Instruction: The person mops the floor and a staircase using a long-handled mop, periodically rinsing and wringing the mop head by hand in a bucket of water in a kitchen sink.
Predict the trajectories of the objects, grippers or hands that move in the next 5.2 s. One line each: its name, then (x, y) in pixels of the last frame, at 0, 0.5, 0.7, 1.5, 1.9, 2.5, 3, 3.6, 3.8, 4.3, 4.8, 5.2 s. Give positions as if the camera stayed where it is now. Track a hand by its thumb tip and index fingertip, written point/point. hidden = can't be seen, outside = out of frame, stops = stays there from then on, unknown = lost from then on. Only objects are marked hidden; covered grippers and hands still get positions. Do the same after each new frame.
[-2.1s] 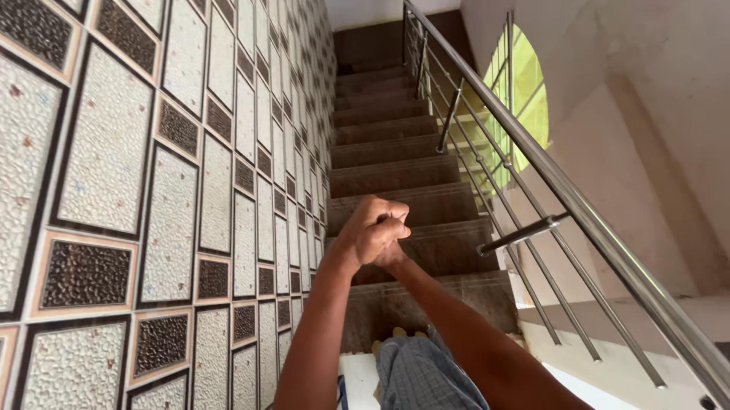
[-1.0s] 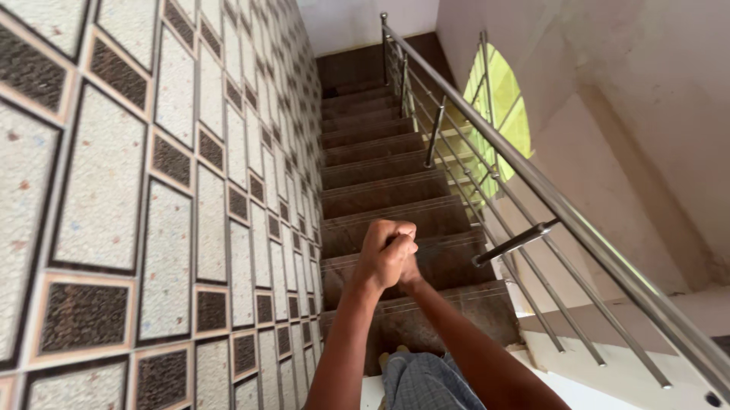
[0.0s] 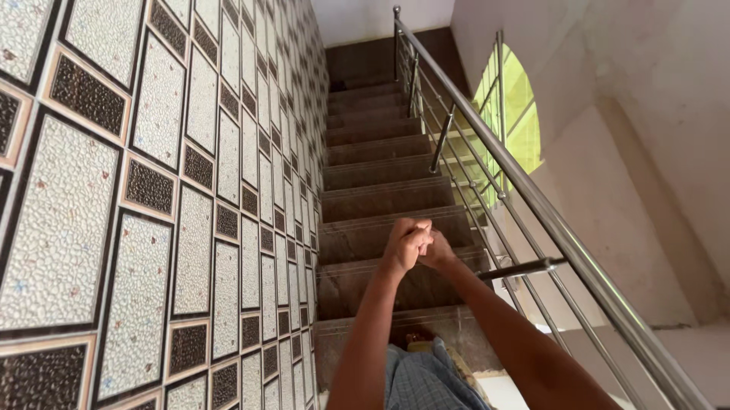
long wooden-handled string mop: (331, 271) (336, 244) (337, 234) (424, 215) (401, 218) (343, 224) (430, 222) (338, 227) (318, 233) (372, 199) (396, 190) (329, 195)
left hand: (425, 236)/(413, 245) (388, 214)/(375, 223) (372, 220)/(359, 227) (406, 229)/(400, 237) (374, 236)/(371, 241) (350, 249)/(339, 254) (399, 244)/(394, 250) (329, 259)/(320, 264) (330, 262)/(318, 265) (354, 233)/(348, 237) (395, 210)/(386, 215) (354, 213)/(346, 216)
right hand: (406, 248)/(411, 238) (368, 244)/(371, 235) (345, 241)/(353, 238) (402, 246)/(407, 238) (373, 245)/(377, 240) (339, 257)/(343, 252) (397, 242)/(405, 242) (322, 260)/(333, 259) (317, 269)/(328, 265) (348, 237)/(356, 232) (386, 222)/(395, 222) (330, 238)/(334, 234)

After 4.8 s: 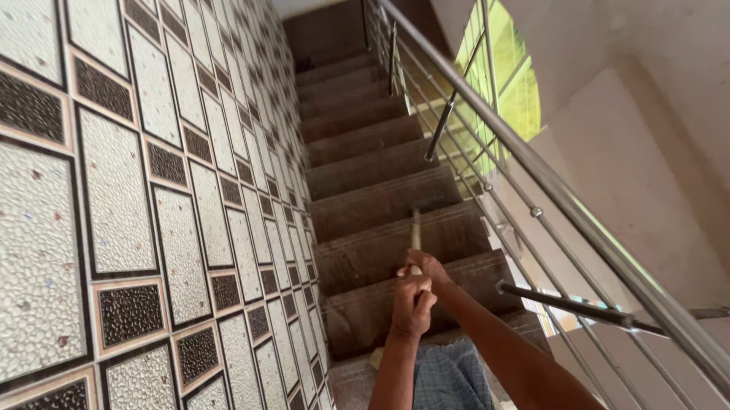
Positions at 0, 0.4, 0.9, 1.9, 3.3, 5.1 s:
long wooden-handled string mop: (416, 241) (330, 257) (368, 225) (335, 240) (365, 235) (482, 267)
left hand: (430, 293)/(418, 300) (374, 304)/(364, 309) (417, 282)/(405, 282) (389, 285)/(380, 289) (409, 273)/(405, 275) (398, 321)/(389, 330)
right hand: (405, 270)/(415, 268) (339, 300)/(342, 292) (374, 264)/(374, 257) (347, 267)/(349, 255) (352, 271)/(362, 272) (439, 281)/(450, 293)

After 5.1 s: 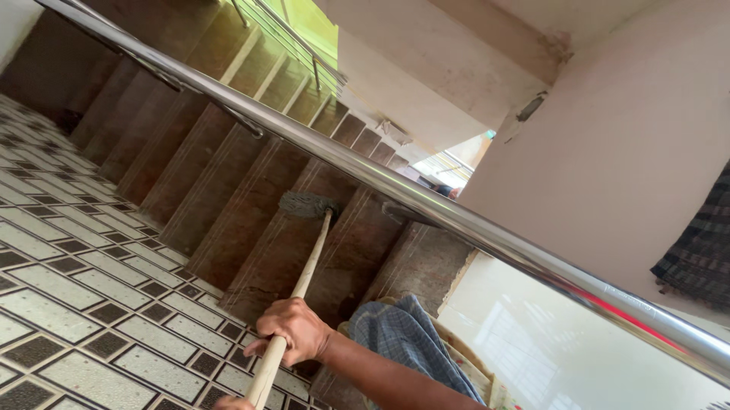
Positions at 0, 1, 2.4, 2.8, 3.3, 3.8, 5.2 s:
long wooden-handled string mop: (303, 282) outside outside outside outside outside outside
right hand: (252, 359)/(283, 344) outside outside outside outside outside outside

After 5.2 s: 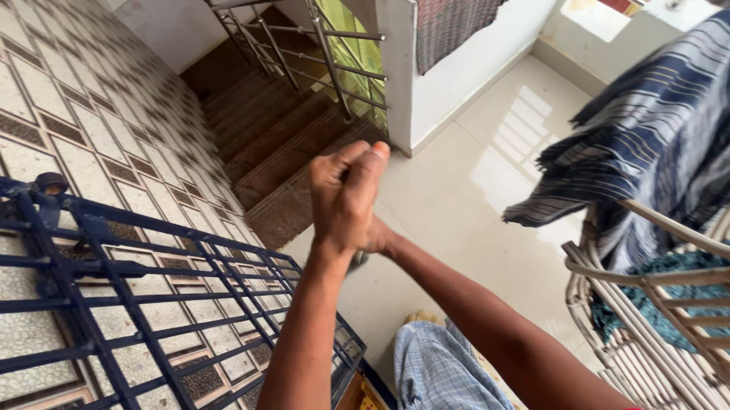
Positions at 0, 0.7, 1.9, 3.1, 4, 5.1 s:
long wooden-handled string mop: (359, 257) (484, 246) (441, 340) hidden outside outside
left hand: (376, 148)/(361, 194) (462, 230)/(446, 258) (442, 373)/(423, 403) outside outside outside
right hand: (335, 234)/(325, 210) (469, 225)/(482, 238) (416, 310)/(417, 304) outside outside outside

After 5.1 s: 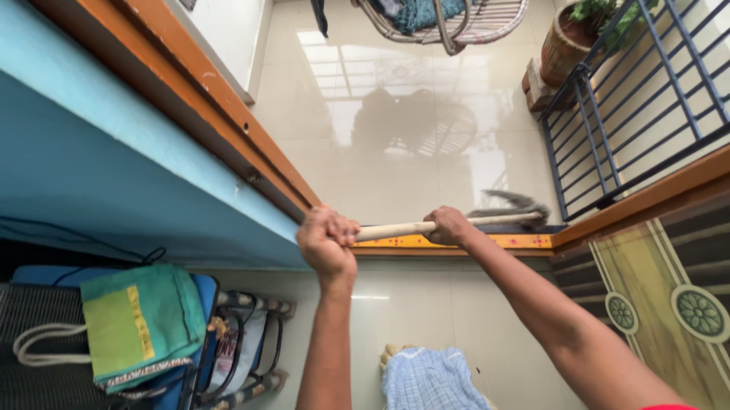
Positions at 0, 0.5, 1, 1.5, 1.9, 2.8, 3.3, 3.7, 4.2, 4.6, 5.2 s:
long wooden-handled string mop: (424, 228) (307, 295) (236, 347) (272, 309) (329, 261) (210, 269) (296, 252) (304, 246) (267, 296) (398, 346) (400, 405)
left hand: (322, 208)/(327, 228) (14, 339)/(42, 313) outside/(88, 408) (306, 280)/(300, 305) (410, 230)/(394, 241) (284, 296)/(280, 294) (382, 223)/(364, 230) (380, 182)/(368, 200) (282, 252)/(274, 268) (347, 371)/(355, 371) outside
right hand: (427, 231)/(428, 231) (329, 288)/(338, 288) (257, 323)/(270, 315) (285, 311)/(280, 300) (340, 281)/(327, 266) (321, 291)/(322, 290) (304, 268)/(307, 245) (317, 230)/(316, 239) (262, 264)/(273, 268) (400, 319)/(407, 318) (397, 354)/(411, 369)

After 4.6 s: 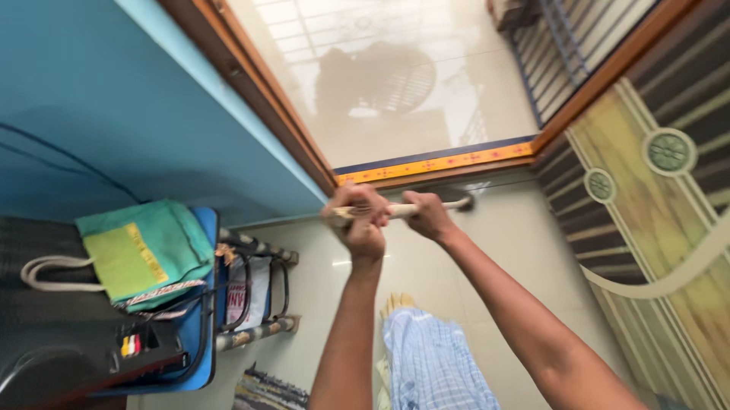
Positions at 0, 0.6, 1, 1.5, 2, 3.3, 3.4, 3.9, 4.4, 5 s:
long wooden-handled string mop: (406, 210) (414, 262) (270, 345) (381, 378) outside outside outside outside outside outside
left hand: (364, 190)/(371, 201) (374, 243)/(369, 273) (196, 358)/(191, 401) outside outside outside outside outside outside outside
right hand: (403, 209)/(409, 206) (404, 240)/(419, 252) (281, 317)/(284, 313) (363, 331)/(371, 332) (513, 394)/outside (376, 364)/(385, 383) (383, 370)/(389, 389) (249, 390)/(254, 395) outside outside

